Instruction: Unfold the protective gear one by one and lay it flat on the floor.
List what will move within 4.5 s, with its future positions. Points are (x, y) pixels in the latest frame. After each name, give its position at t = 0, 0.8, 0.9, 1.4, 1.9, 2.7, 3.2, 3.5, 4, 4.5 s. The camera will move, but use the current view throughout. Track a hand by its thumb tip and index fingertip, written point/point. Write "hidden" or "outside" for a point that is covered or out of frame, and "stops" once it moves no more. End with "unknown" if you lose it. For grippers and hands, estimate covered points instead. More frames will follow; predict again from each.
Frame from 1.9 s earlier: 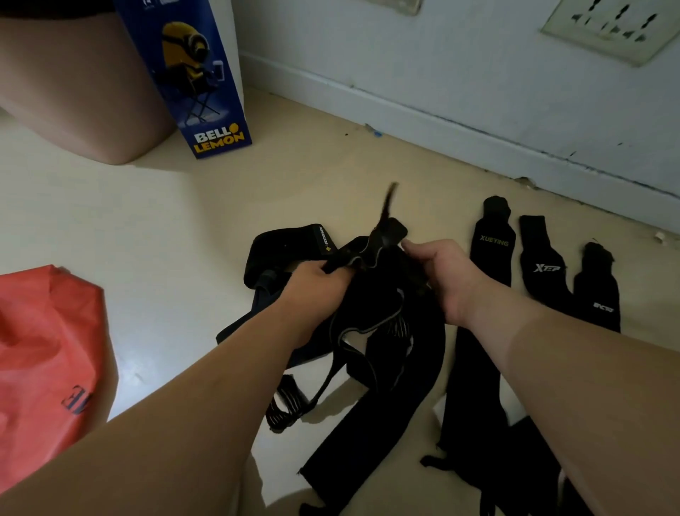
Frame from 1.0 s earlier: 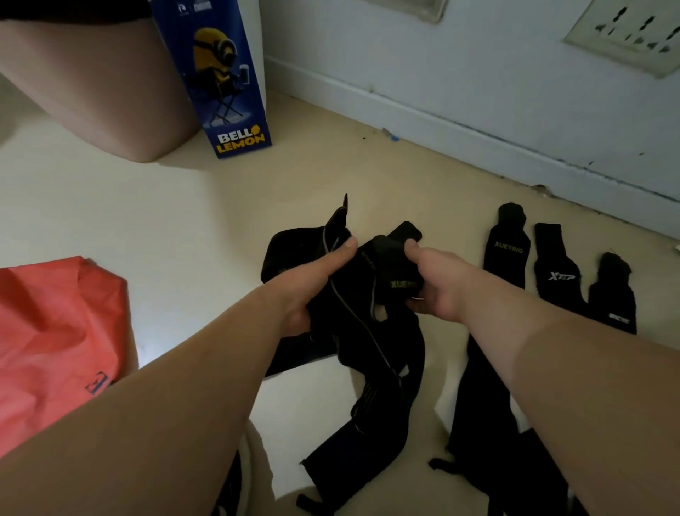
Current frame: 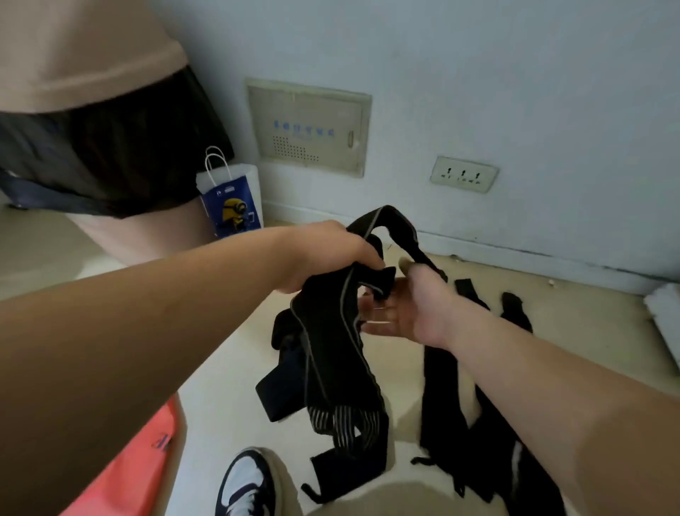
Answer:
black wrist wrap with grey edging: (331, 335) (488, 339) (496, 341) (485, 328) (499, 338) (477, 322) (451, 299) (449, 262) (458, 247) (433, 286)
black wrist wrap with grey edging: (351, 367) (562, 322) (567, 324) (538, 332) (543, 344) (550, 326) (569, 343) (555, 316) (491, 357) (515, 348)
left hand: (384, 268)/(373, 269) (531, 242)/(507, 268) (556, 238)/(534, 282) (508, 286)/(523, 296) (524, 272)/(525, 285) (507, 282)/(510, 287) (454, 265)/(453, 260) (442, 220)/(448, 210) (458, 202)/(462, 192) (450, 227)/(450, 226)
right hand: (401, 260)/(368, 288) (579, 260)/(565, 255) (569, 257)/(549, 251) (558, 239)/(554, 234) (581, 235)/(552, 235) (573, 237)/(567, 209) (580, 237)/(574, 236) (586, 230)/(585, 230) (505, 279)/(477, 268) (521, 258)/(515, 256)

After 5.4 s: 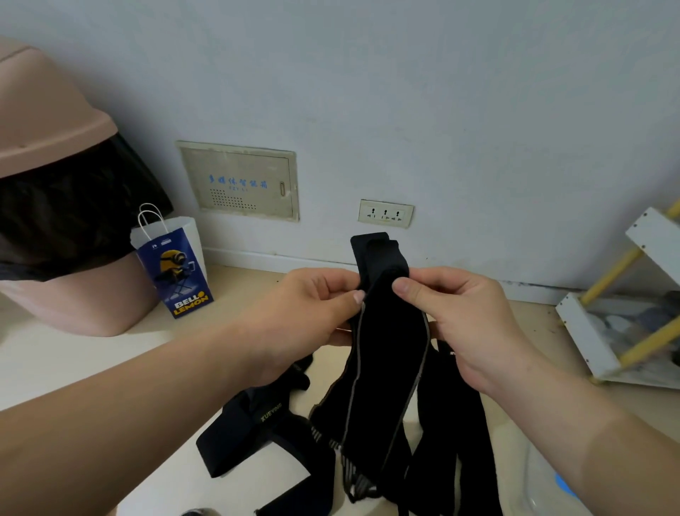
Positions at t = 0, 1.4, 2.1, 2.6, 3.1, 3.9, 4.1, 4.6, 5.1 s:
black wrist wrap with grey edging: (342, 394) (353, 370) (362, 378) (440, 385) (495, 442) (327, 400) (325, 380) (331, 353) (327, 362)
black wrist wrap with grey edging: (385, 367) (378, 354) (369, 371) (439, 374) (488, 433) (337, 402) (333, 384) (336, 359) (332, 366)
left hand: (359, 298)/(383, 300) (363, 299)/(389, 304) (368, 291)/(376, 283) (408, 346)/(420, 335) (428, 350)/(440, 345) (355, 474)/(365, 453) (345, 450)/(353, 436) (353, 408)/(339, 399) (335, 434)/(326, 429)
right hand: (394, 285)/(395, 274) (401, 281)/(400, 276) (384, 276)/(366, 290) (433, 259)/(407, 277) (439, 340)/(434, 330) (362, 342)/(374, 327) (354, 329)/(370, 317) (348, 342)/(350, 329) (336, 421)/(340, 389)

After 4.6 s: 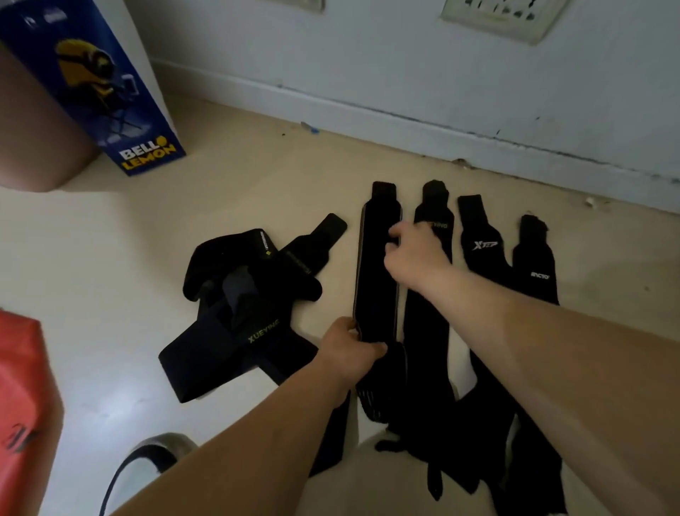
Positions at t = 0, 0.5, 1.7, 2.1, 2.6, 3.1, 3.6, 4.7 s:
black wrist wrap with grey edging: (377, 298) (366, 317) (239, 307) stops
black wrist wrap with grey edging: (379, 298) (371, 312) (284, 295) stops
black XUEYING wrist wrap: (297, 362) (297, 362) (325, 379) (343, 377) (349, 385) (352, 398) (360, 383) (336, 395)
black XUEYING wrist wrap: (212, 349) (212, 349) (252, 333) (254, 345) (259, 354) (273, 332) (284, 343) (270, 355)
black BOKEERSI and white-logo wrist wraps: (228, 266) (228, 266) (228, 266) (228, 266) (228, 266) (243, 281) (256, 299) (249, 294)
left hand: (385, 345)/(364, 327) (354, 375)/(342, 363) (218, 325)/(229, 316) (217, 359)/(237, 352) (262, 340)/(264, 326) (248, 350)/(258, 334) (282, 378)/(305, 384) (247, 329)/(243, 345)
right hand: (388, 246)/(392, 224) (356, 352)/(364, 306) (279, 325)/(281, 320) (296, 349)/(294, 335) (311, 344)/(297, 335) (327, 357)/(308, 364) (359, 316)/(347, 307) (320, 325)/(301, 314)

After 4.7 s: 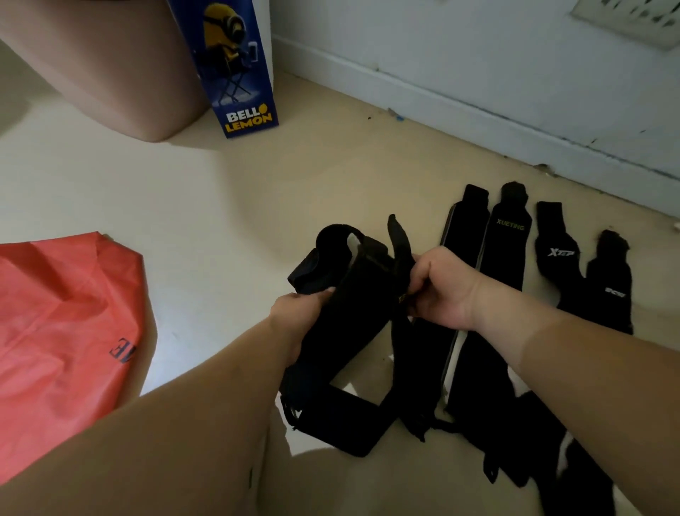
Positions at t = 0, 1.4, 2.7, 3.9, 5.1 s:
black XUEYING wrist wrap: (345, 319) (339, 337) hidden hidden hidden
black BOKEERSI and white-logo wrist wraps: (329, 261) (312, 231) hidden hidden hidden
left hand: (331, 291)/(321, 306) (279, 183)/(278, 190) unknown
right hand: (415, 295)/(406, 279) (421, 323)/(405, 307) unknown

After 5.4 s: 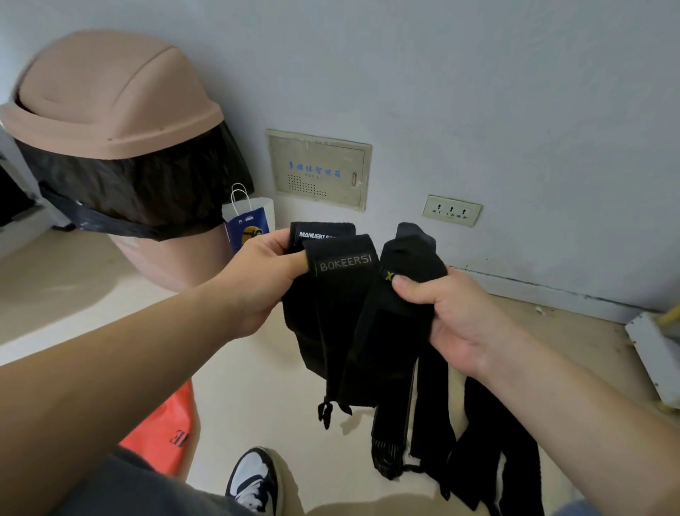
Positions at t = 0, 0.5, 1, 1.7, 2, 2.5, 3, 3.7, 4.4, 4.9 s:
black XUEYING wrist wrap: (391, 325) (415, 341) (419, 331) (430, 329) (459, 292) (443, 315) (445, 324) (433, 331) (434, 314) (438, 339)
black XUEYING wrist wrap: hidden (366, 325) (386, 316) (361, 325) (340, 323) (402, 327) (366, 344) (419, 335) (426, 314) (434, 338)
black BOKEERSI and white-logo wrist wraps: (327, 309) (298, 313) (311, 329) (336, 394) stops
left hand: (330, 259)/(336, 241) (292, 274)/(300, 260) (306, 298)/(313, 297) (374, 283)/(378, 286) (358, 273)/(361, 275) (444, 315)/(413, 268) (387, 235)/(432, 256) (423, 272)/(435, 265) (424, 256)/(423, 236) (432, 260)/(441, 268)
right hand: (391, 287)/(386, 271) (407, 289)/(403, 271) (425, 292)/(417, 273) (449, 274)/(445, 257) (482, 251)/(477, 235) (424, 287)/(415, 276) (449, 247)/(444, 255) (449, 252)/(426, 252) (462, 234)/(419, 252) (471, 252)/(446, 271)

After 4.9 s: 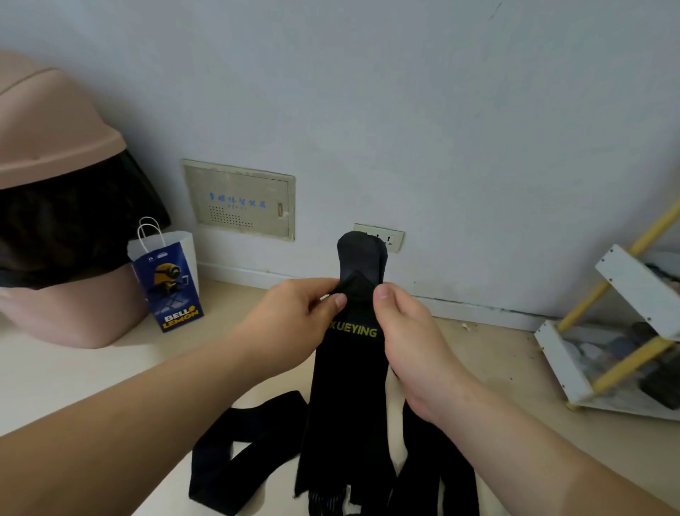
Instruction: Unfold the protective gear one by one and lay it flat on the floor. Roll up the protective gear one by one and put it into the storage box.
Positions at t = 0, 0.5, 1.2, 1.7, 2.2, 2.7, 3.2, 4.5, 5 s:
black XUEYING wrist wrap: (351, 383) (364, 351) (370, 387) (386, 414) (336, 447) (304, 435) (311, 420) (291, 421) (281, 437)
black XUEYING wrist wrap: (346, 383) (361, 351) (366, 387) (383, 414) (334, 447) (302, 435) (309, 420) (290, 421) (279, 437)
black BOKEERSI and white-logo wrist wraps: (244, 447) (244, 447) (244, 447) (244, 447) (244, 447) (244, 447) (239, 407) (221, 409) (260, 358)
left hand: (340, 297)/(351, 305) (362, 298)/(360, 296) (366, 300)/(370, 310) (379, 365)/(387, 359) (318, 476)/(341, 463) (281, 473)/(284, 471) (291, 437)/(275, 408) (234, 403)/(228, 391) (288, 342)/(283, 324)
right hand: (378, 286)/(355, 309) (376, 276)/(356, 284) (375, 291)/(354, 297) (384, 324)/(379, 313) (337, 403)/(335, 391) (309, 415)/(312, 383) (319, 401)/(318, 362) (283, 404)/(283, 395) (299, 320)/(287, 355)

